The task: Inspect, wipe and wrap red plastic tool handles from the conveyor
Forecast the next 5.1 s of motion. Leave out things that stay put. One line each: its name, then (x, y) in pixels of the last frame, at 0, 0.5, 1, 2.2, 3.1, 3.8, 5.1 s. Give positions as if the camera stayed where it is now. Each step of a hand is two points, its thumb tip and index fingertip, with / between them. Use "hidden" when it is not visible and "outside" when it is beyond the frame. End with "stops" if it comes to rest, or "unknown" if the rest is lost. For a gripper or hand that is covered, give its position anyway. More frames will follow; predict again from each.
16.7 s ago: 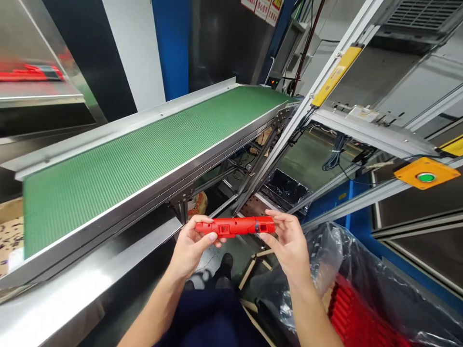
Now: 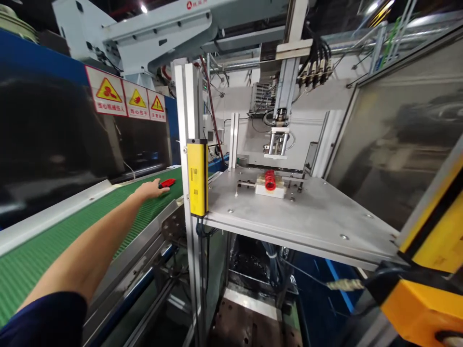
red handle with black grip band: (165, 184) (117, 201) hidden hidden hidden hidden hidden
left hand: (168, 188)/(158, 182) (111, 211)/(111, 204) unknown

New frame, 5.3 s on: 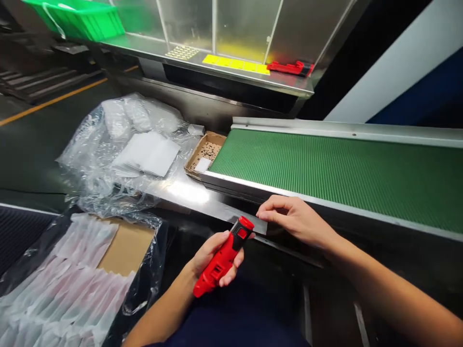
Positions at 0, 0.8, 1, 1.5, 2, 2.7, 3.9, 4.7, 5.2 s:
red handle with black grip band: (224, 257) (166, 183) (166, 183) (163, 185) (163, 185) (163, 187) (160, 186) stops
left hand: (227, 232)/(250, 241) (176, 165)/(184, 184) (178, 169)/(187, 184) (178, 172)/(186, 187) (177, 170)/(186, 187) (175, 174)/(186, 188) (174, 173)/(184, 187) (170, 172)/(183, 189) (170, 174)/(182, 191)
right hand: (257, 219)/(259, 226) (186, 169)/(187, 166) (185, 172)/(187, 175) (186, 176)/(188, 181) (187, 175)/(184, 179) (189, 180)/(182, 183) (188, 179)/(176, 181) (183, 182)/(174, 181) (178, 176)/(175, 181)

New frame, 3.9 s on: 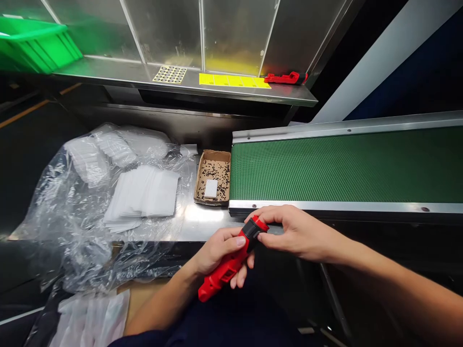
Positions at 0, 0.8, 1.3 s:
right hand: (261, 236)/(249, 244) (265, 246)/(254, 249) (259, 243)/(256, 249)

